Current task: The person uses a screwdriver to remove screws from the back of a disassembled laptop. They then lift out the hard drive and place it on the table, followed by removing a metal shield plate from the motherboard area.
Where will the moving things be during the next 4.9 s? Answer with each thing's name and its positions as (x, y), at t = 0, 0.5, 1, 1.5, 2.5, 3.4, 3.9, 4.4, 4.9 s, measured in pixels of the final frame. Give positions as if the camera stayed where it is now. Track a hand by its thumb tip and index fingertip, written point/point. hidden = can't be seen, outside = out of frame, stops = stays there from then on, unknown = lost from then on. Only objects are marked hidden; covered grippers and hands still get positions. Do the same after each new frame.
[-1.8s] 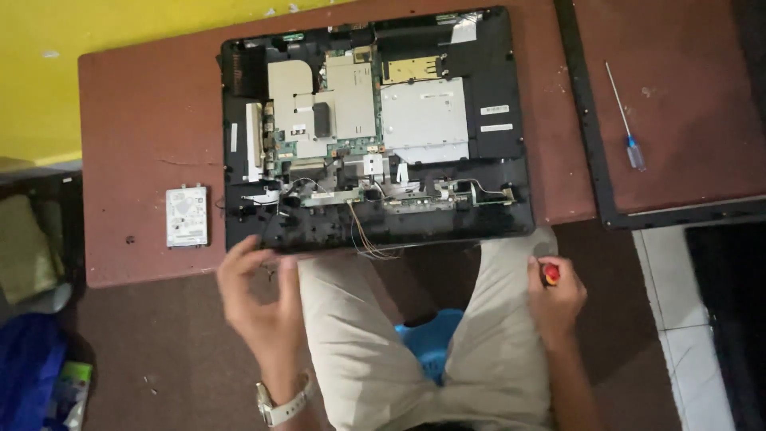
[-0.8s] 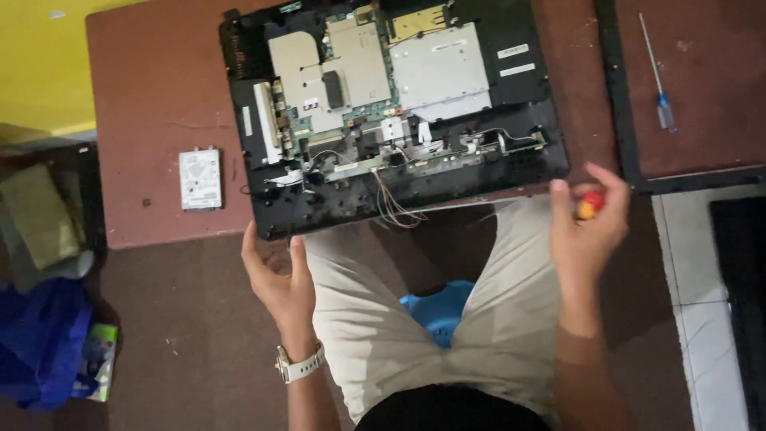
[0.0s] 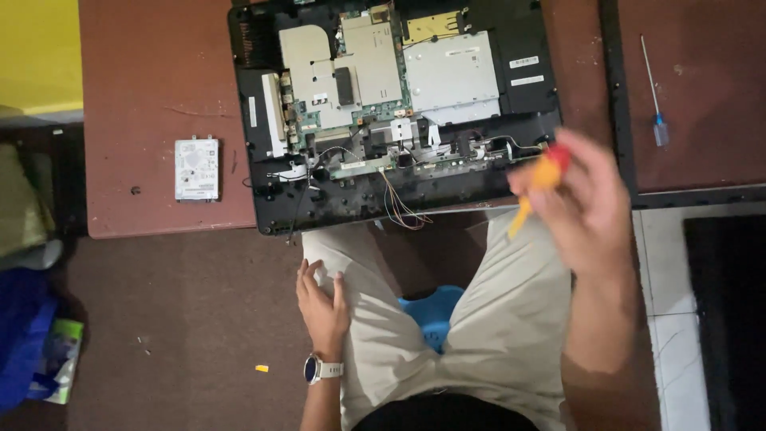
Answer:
orange screwdriver with red cap: (541, 181) (349, 54) (349, 52) (339, 59) (344, 68) (345, 45) (333, 36) stops
left hand: (337, 275)/(320, 262) (330, 278)/(319, 266) (326, 277)/(314, 265) (324, 276)/(312, 266) (320, 279)/(309, 269) (335, 268)/(321, 264) (342, 246)/(322, 242) (332, 247)/(311, 246) (303, 259)/(301, 274)
right hand: (525, 196)/(549, 141) (341, 67)/(343, 18) (336, 65)/(341, 20) (319, 41)/(338, 53) (310, 42)/(332, 57) (307, 22)/(341, 26) (323, 27)/outside (317, 51)/(339, 47) (328, 34)/(323, 11)

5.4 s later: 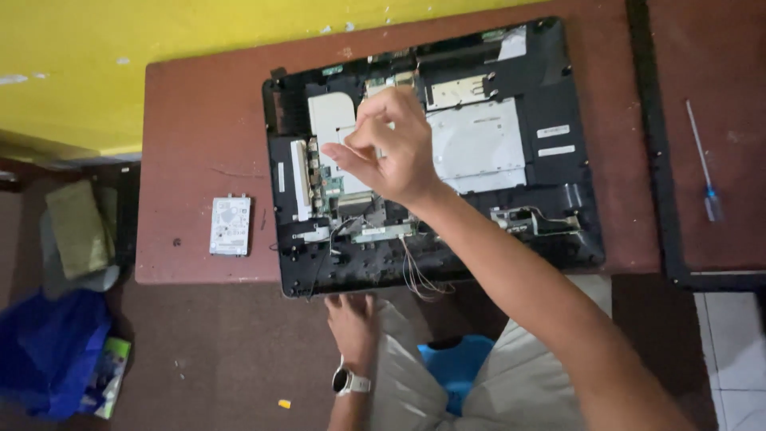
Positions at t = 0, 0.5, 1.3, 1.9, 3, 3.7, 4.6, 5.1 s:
orange screwdriver with red cap: (355, 120) (356, 122) (367, 128) hidden (376, 137) (359, 139) (371, 133) (373, 137)
left hand: (370, 297)/(347, 283) (373, 289)/(346, 279) (352, 294)/(345, 294) (348, 298)/(342, 306) (345, 295)/(332, 301) stops
right hand: (331, 147)/(362, 151) (346, 119)/(343, 92) (345, 116)/(357, 129) (351, 117)/(352, 116) (337, 146)/(375, 136) (334, 147)/(350, 136) (347, 122)/(357, 99) (341, 139)/(363, 132)

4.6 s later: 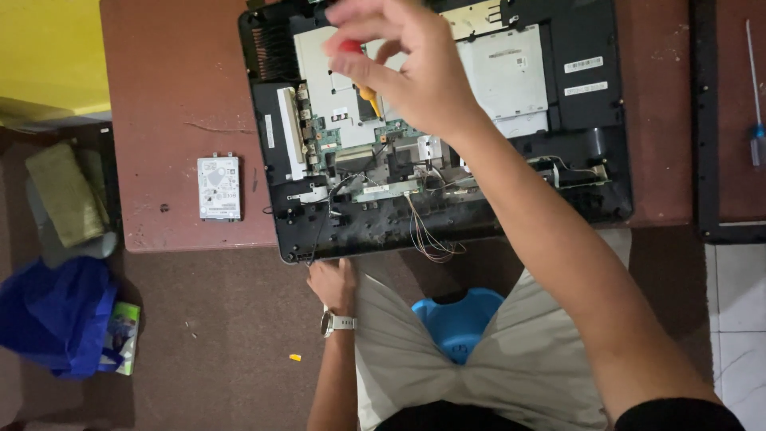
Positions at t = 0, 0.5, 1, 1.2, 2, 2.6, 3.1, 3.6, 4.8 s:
orange screwdriver with red cap: (360, 77) (363, 82) (350, 77) (337, 77) (335, 74) (348, 88) (323, 93) hidden (341, 105)
right hand: (330, 63)/(341, 32) (325, 85)/(351, 75) (336, 75)/(319, 57) (334, 86)/(313, 48) (330, 83)/(314, 45) (318, 96)/(340, 83) (302, 99)/(308, 86) unknown

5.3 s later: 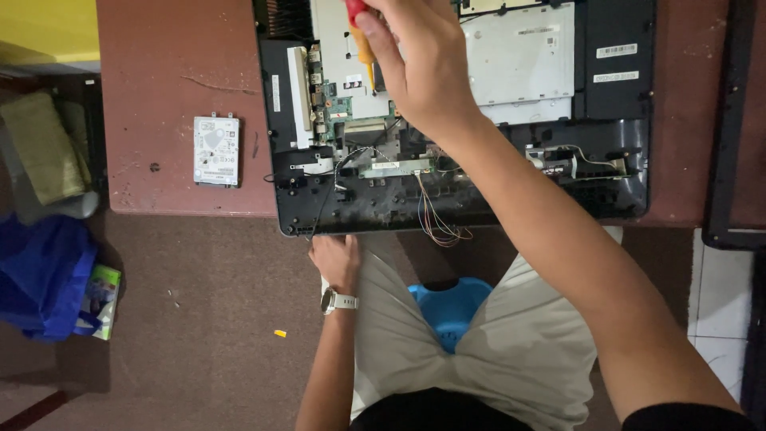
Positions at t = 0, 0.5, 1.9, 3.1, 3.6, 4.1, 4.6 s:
orange screwdriver with red cap: (364, 43) (375, 69) (354, 47) (371, 68) (347, 45) (367, 65) (359, 48)
right hand: (366, 15)/(357, 15) (328, 71)/(364, 64) (346, 47)/(345, 26) (337, 68)/(367, 56) (348, 45)/(338, 25) (332, 66)/(364, 55) (349, 51)/(351, 38)

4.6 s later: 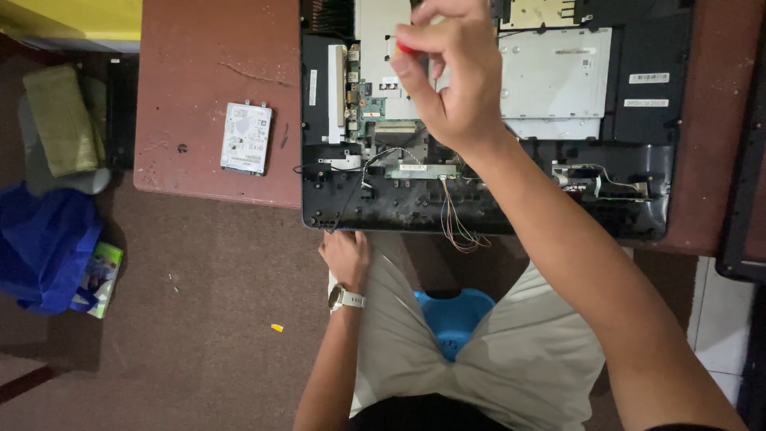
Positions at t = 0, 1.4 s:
orange screwdriver with red cap: (410, 53) (444, 17)
right hand: (401, 55)/(403, 43) (462, 1)/(450, 0)

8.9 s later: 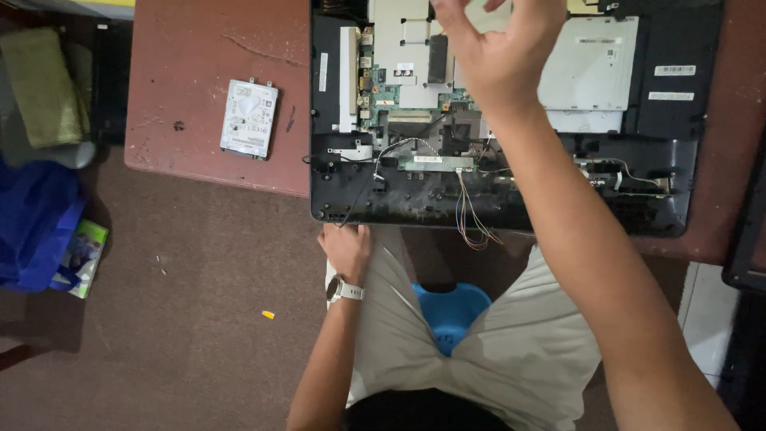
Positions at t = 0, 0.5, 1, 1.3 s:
left hand: (361, 226)/(358, 234) (360, 226)/(355, 231) (484, 290)/(471, 279) (433, 106)/(438, 56)

